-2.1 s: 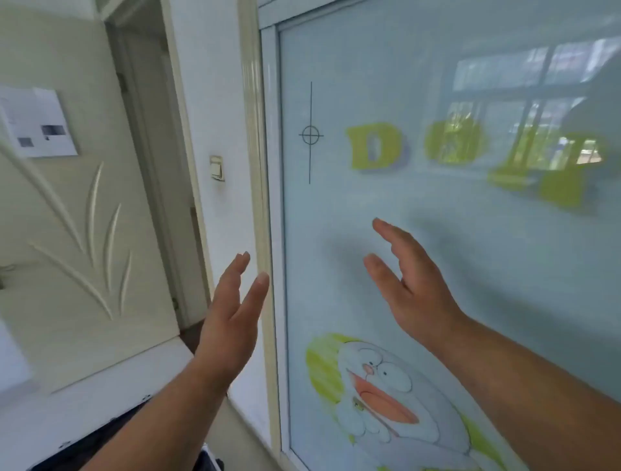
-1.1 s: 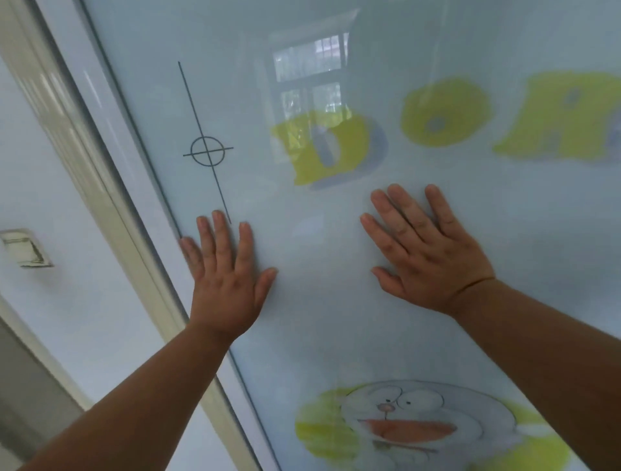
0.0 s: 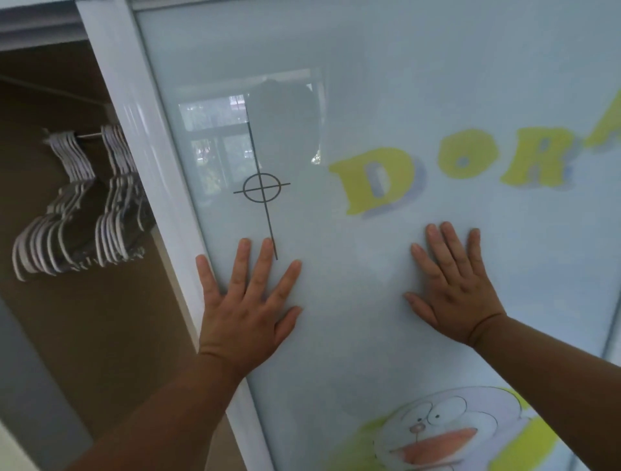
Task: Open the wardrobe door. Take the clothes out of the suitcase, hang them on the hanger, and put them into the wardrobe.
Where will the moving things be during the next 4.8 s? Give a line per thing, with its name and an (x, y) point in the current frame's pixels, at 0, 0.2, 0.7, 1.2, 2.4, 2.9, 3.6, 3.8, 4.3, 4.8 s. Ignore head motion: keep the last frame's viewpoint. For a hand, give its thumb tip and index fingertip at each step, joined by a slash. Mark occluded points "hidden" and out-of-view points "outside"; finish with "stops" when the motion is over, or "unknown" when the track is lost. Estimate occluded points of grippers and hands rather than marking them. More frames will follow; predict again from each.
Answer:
sliding wardrobe door with cartoon print: (412, 262) (454, 255) (550, 236) outside (619, 251) hidden hidden hidden hidden hidden
left hand: (293, 301)/(288, 258) (335, 293)/(331, 250) (403, 283)/(413, 247) (497, 265)/(501, 233) (458, 300)/(442, 281) outside unknown
right hand: (410, 283)/(420, 238) (427, 276)/(438, 229) (502, 253)/(514, 211) (578, 238)/(598, 195) (538, 293)/(520, 269) outside outside outside outside unknown

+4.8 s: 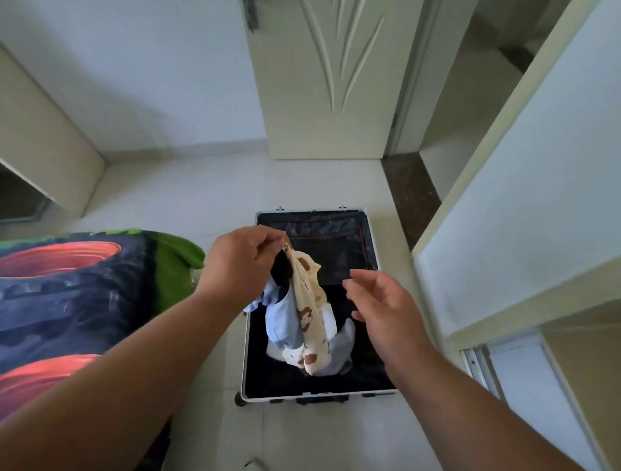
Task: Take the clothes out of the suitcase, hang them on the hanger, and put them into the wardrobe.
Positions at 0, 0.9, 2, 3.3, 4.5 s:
cream bear-print shirt: (309, 311) (393, 161) (398, 237) outside hidden
light blue T-shirt with dark trim: (281, 311) (410, 314) (155, 364) hidden hidden
left hand: (276, 239)/(285, 237) (353, 158)/(357, 76) (485, 27)/outside unknown
right hand: (349, 283)/(349, 272) (521, 0)/(514, 53) outside unknown

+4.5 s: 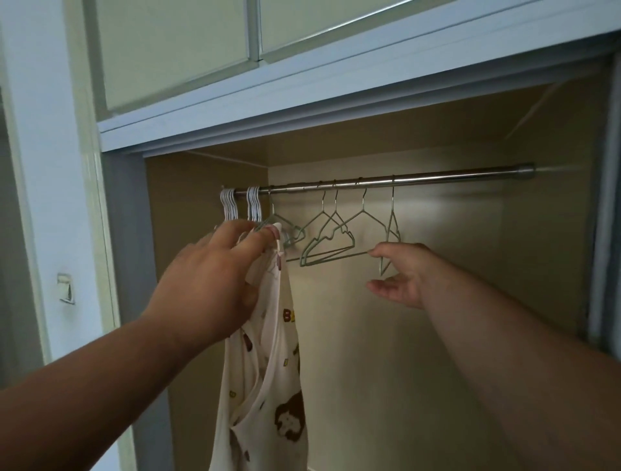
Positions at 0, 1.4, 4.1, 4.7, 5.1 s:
cream bear-print shirt: (264, 374) (164, 468) outside outside outside
pale green wire hanger: (391, 241) (424, 231) outside (49, 449) outside
left hand: (249, 284)/(273, 222) (173, 383)/(211, 306) outside/(78, 322) (6, 387)/(40, 326) (5, 392)/outside
right hand: (366, 258)/(379, 258) (430, 215)/(414, 227) outside outside outside

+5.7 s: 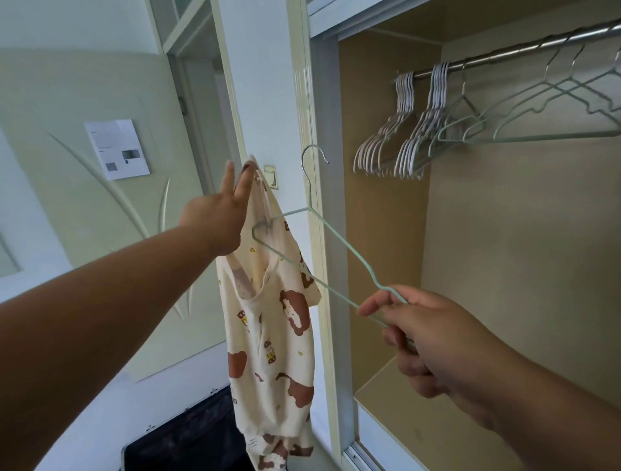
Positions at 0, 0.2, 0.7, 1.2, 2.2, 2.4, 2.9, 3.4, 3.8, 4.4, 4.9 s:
cream bear-print shirt: (270, 325) (263, 328) (247, 318) (281, 352) (238, 346) (237, 359) (284, 376) (315, 347) (300, 329) (459, 305) outside
pale green wire hanger: (322, 257) (319, 260) (310, 277) (298, 287) (285, 218) (240, 246) (249, 271) (283, 246) (285, 214) (485, 175) outside
left hand: (223, 226)/(250, 162) (209, 222)/(236, 165) (211, 235)/(244, 179) (270, 265)/(284, 238) (245, 200)/(238, 225) (205, 223)/(190, 243) (237, 265)/(224, 282) (206, 265)/(201, 271) (224, 245)/(218, 260) (406, 193)/(384, 218) outside
right hand: (384, 309)/(363, 318) (383, 310)/(362, 326) (370, 326)/(350, 342) (336, 316)/(319, 334) (256, 349)/(274, 331) (302, 338)/(331, 335) (290, 290)/(311, 292) (329, 242)/(357, 255) (339, 208)/(354, 229) (566, 164)/(589, 170) outside

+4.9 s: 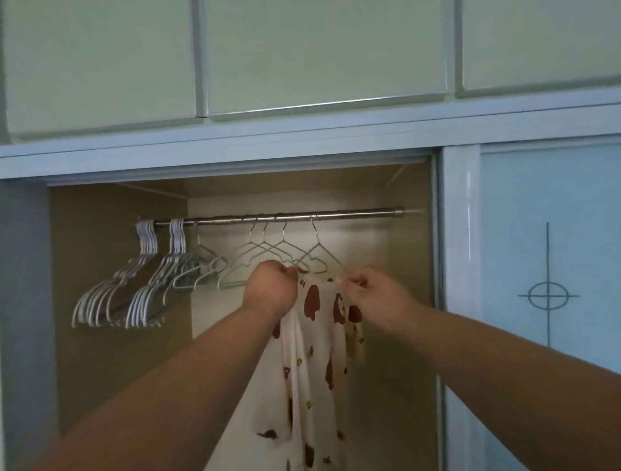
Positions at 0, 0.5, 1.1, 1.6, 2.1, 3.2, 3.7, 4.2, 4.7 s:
cream bear-print shirt: (310, 369) (354, 347) (346, 336) stops
pale green wire hanger: (318, 260) (345, 248) stops
left hand: (292, 264)/(292, 284) (336, 256)/(334, 271) (282, 296)/(286, 310) unknown
right hand: (338, 276)/(342, 283) (363, 271)/(361, 280) (339, 301)/(334, 302) outside unknown

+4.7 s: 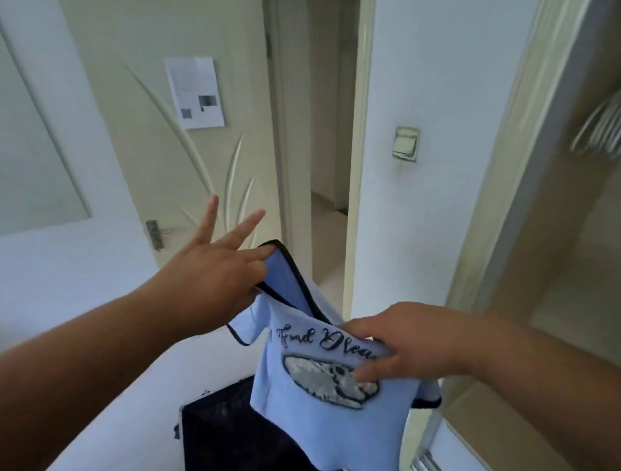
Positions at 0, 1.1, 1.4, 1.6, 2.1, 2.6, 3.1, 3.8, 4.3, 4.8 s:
light blue T-shirt with dark trim: (330, 374) outside outside outside outside outside (566, 361) (431, 361) (329, 365) (203, 363)
pale green wire hanger: outside outside outside outside outside outside outside (516, 353) (371, 294) (275, 242)
left hand: (250, 289)/(237, 295) outside outside outside outside outside (587, 273)/(594, 257) (431, 304)/(450, 263) (356, 252)/(328, 273) (225, 224)/(205, 254)
right hand: (350, 378)/(327, 333) outside outside outside outside outside outside outside (463, 270)/(399, 294) (224, 348)/(241, 311)

